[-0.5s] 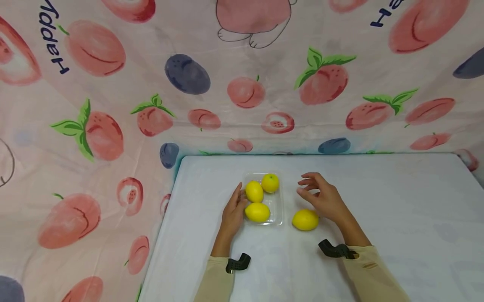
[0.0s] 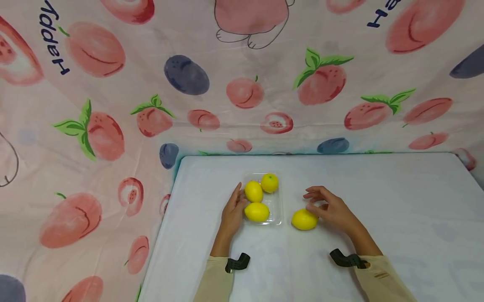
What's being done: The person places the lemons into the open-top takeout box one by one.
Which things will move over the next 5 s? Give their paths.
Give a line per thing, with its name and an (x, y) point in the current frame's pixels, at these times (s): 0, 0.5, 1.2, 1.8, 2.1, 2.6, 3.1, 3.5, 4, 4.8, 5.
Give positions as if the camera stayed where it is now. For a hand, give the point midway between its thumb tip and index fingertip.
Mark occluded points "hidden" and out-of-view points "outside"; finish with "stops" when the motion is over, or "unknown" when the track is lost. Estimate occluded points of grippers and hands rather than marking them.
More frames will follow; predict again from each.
yellow lemon: (304, 220) (304, 220) (303, 222) (303, 221) (306, 217) (308, 214) (310, 207) (309, 201) (301, 197) (276, 195) (271, 196)
right hand: (307, 198) (304, 210) (304, 219) (304, 220) (307, 217) (307, 212) (308, 204) (308, 199) (300, 194) (276, 193) (271, 194)

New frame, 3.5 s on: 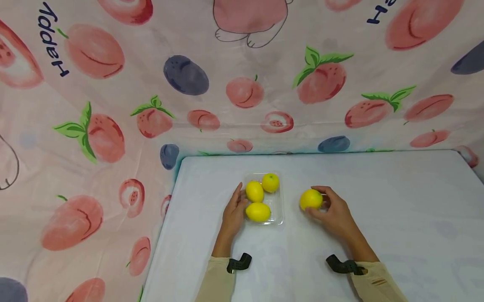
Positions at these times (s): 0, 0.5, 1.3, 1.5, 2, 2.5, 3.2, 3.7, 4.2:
yellow lemon: (311, 200) (302, 196) (277, 194) (273, 195) (271, 197) stops
right hand: (309, 198) (301, 193) (277, 192) (272, 193) (270, 196) (270, 191) stops

